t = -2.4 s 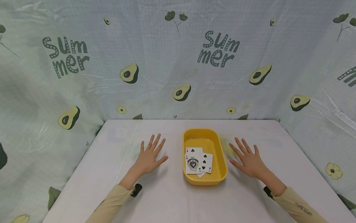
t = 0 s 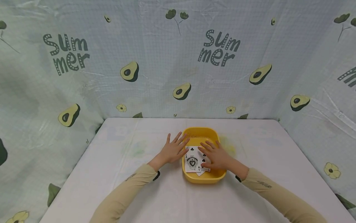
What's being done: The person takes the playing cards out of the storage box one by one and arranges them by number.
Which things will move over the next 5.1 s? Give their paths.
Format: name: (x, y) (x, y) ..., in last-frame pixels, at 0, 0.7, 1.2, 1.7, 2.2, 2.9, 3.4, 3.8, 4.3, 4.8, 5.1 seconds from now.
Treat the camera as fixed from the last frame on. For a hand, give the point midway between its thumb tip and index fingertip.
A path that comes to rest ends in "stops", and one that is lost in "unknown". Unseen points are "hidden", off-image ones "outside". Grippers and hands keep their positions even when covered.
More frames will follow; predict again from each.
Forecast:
ace of spades playing card: (192, 163) (192, 163) (193, 164) (193, 164) (197, 162) (201, 158) (207, 153) (212, 148) (219, 143) (227, 139) (231, 136)

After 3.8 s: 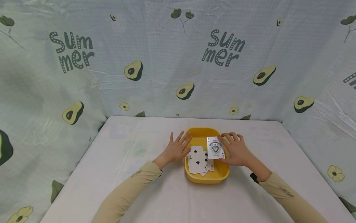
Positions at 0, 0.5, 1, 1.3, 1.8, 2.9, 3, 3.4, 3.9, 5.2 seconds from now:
ace of spades playing card: (216, 148) (223, 143) (230, 138) (235, 136) (237, 136) (237, 137) (237, 137) (236, 135) stops
right hand: (216, 148) (224, 143) (232, 138) (236, 137) (238, 137) (236, 136) (234, 136) (236, 134) (235, 134) (229, 135)

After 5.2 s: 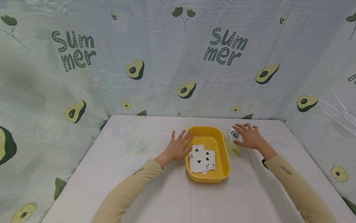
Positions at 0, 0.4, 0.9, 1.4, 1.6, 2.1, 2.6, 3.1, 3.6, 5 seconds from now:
right hand: (231, 134) (224, 138) (217, 143) (210, 147) (207, 149) (202, 154) (198, 160) (197, 163) (197, 164) (203, 158)

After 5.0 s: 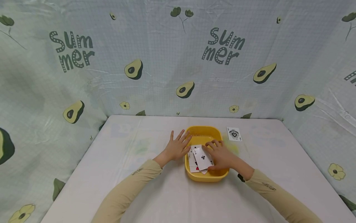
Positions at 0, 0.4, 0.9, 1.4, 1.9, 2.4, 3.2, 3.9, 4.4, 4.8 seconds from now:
ace of clubs playing card: (203, 158) (205, 154) (209, 151) (216, 146) (224, 142) (235, 138) (251, 137) (252, 135) stops
right hand: (201, 158) (204, 155) (209, 150) (217, 147) (224, 143) (236, 139) (251, 138) (251, 136) stops

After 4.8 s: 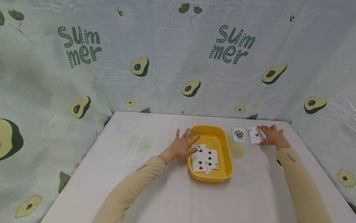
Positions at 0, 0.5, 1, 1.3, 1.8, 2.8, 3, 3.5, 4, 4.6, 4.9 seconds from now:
right hand: (257, 136) (257, 137) (253, 136) (249, 136) (243, 138) (227, 143) (224, 144) (216, 149) (206, 156) (201, 160) (199, 161)

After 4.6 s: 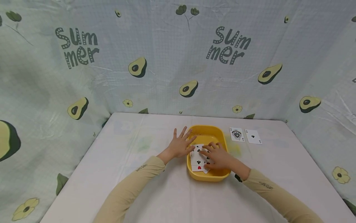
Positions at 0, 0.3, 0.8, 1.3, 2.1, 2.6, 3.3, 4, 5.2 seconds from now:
two of clubs playing card: (199, 157) (199, 157) (199, 157) (200, 158) (206, 156) (211, 151) (225, 145) (239, 144) (241, 150)
right hand: (199, 160) (198, 161) (197, 161) (198, 161) (204, 156) (211, 151) (225, 146) (240, 146) (241, 151)

